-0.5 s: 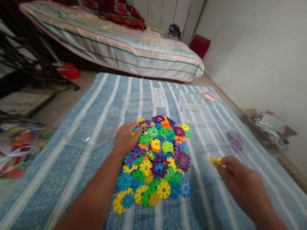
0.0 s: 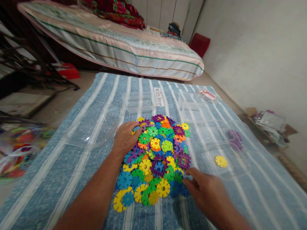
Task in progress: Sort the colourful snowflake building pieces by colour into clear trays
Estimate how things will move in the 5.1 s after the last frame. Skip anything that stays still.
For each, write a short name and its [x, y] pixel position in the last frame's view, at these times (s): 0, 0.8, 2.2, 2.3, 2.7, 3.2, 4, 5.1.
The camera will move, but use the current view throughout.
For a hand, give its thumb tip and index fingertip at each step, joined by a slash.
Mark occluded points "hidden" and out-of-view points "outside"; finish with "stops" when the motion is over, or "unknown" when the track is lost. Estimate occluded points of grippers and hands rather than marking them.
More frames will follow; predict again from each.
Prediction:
yellow snowflake piece: [163, 188] [165, 192] [221, 161] stops
green snowflake piece: hidden hidden [212, 141] [221, 132] [212, 130] stops
green snowflake piece: hidden hidden hidden hidden hidden [165, 130] [211, 128] hidden
right hand: [186, 179]/[185, 179] [172, 193]/[173, 200] [215, 142]/[217, 146] [223, 135]/[224, 137] [186, 148]/[184, 148] [165, 132]/[163, 130] [206, 127]/[207, 126] [204, 123]/[207, 126]

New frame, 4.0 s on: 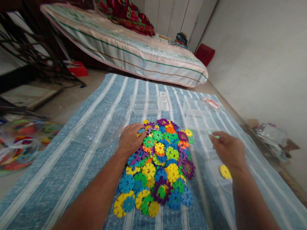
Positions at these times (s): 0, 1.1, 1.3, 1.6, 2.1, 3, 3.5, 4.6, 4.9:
green snowflake piece: [216, 137] hidden hidden [221, 145] stops
green snowflake piece: hidden [208, 133] [218, 142] [218, 142] [218, 142] [218, 142] [218, 142] [218, 142] hidden
green snowflake piece: hidden hidden hidden hidden [159, 136] [193, 141] [213, 144] stops
green snowflake piece: hidden hidden hidden hidden hidden [160, 137] [165, 135] [203, 142] [216, 145]
right hand: [212, 135]/[212, 135] [210, 131]/[212, 135] [214, 136]/[216, 139] [178, 143]/[177, 143] [158, 139]/[161, 134] [220, 131]/[224, 132] [168, 137]/[167, 137] [219, 135]/[222, 136] [180, 150]/[179, 150]

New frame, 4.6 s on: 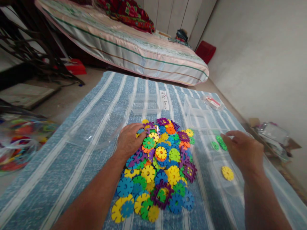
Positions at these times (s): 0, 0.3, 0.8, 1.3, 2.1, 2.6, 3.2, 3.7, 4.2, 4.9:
green snowflake piece: [205, 143] [219, 145] [219, 145] [219, 145] [219, 145] [219, 145] [219, 145] hidden hidden hidden
small yellow snowflake piece: [161, 153] [161, 153] [157, 155] [180, 150] [222, 167] stops
orange snowflake piece: [161, 158] [161, 158] [161, 158] [161, 158] [161, 158] [161, 158] [161, 158] [178, 138] [187, 123] [194, 109]
right hand: [222, 135]/[224, 136] [181, 151]/[180, 151] [160, 161]/[159, 160] [180, 154]/[180, 160] [236, 162]/[234, 163] [165, 167]/[163, 165] [168, 161]/[164, 167] [183, 139]/[180, 144] [189, 102]/[191, 103] [156, 138]/[156, 140]

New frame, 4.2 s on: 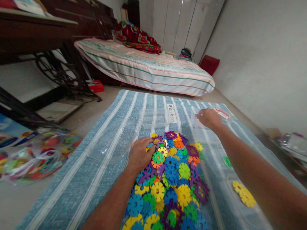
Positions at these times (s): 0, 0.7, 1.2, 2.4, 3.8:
orange snowflake piece: [196, 136] [203, 121] stops
right hand: [197, 115]/[199, 115] [167, 152]/[166, 154] [169, 155]/[166, 152] unknown

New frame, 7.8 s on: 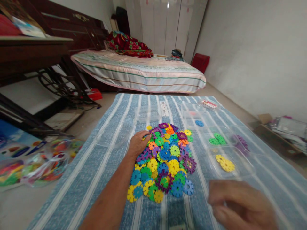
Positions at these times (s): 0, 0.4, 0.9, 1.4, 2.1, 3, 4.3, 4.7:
yellow snowflake piece: [173, 167] [173, 167] [173, 167] [176, 167] [223, 161] stops
purple square piece: [165, 181] [165, 181] [165, 181] [165, 181] [165, 181] [232, 139] [234, 141] [234, 141]
purple square piece: [189, 164] [189, 164] [189, 164] [189, 164] [189, 164] [189, 164] [197, 167] [241, 141]
left hand: [151, 135]/[152, 134] [151, 134]/[152, 134] [151, 134]/[152, 134] [150, 133]/[152, 134] [150, 134]/[152, 134] [146, 131]/[149, 130] stops
right hand: [208, 202]/[205, 204] [186, 182]/[185, 187] [176, 173]/[174, 162] [178, 173]/[177, 169] [193, 174]/[191, 173] [237, 143]/[240, 146] [202, 161]/[205, 167] [240, 138]/[247, 143]

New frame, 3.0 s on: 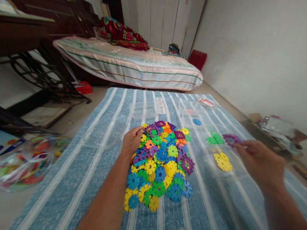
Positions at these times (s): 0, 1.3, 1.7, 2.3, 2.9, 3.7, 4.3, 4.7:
purple square piece: [187, 165] [196, 169] [239, 141] [228, 137] stops
yellow snowflake piece: [171, 169] [171, 169] [171, 169] [171, 169] [172, 172] [218, 156] [221, 160] [221, 160]
yellow snowflake piece: hidden hidden hidden hidden hidden [175, 170] [175, 171] [210, 159]
right hand: [237, 144]/[238, 147] [201, 162]/[204, 168] [238, 138]/[244, 143] [178, 167]/[176, 164] [176, 171]/[179, 177] [215, 160]/[217, 162] [179, 170]/[181, 175] [216, 162]/[217, 167]

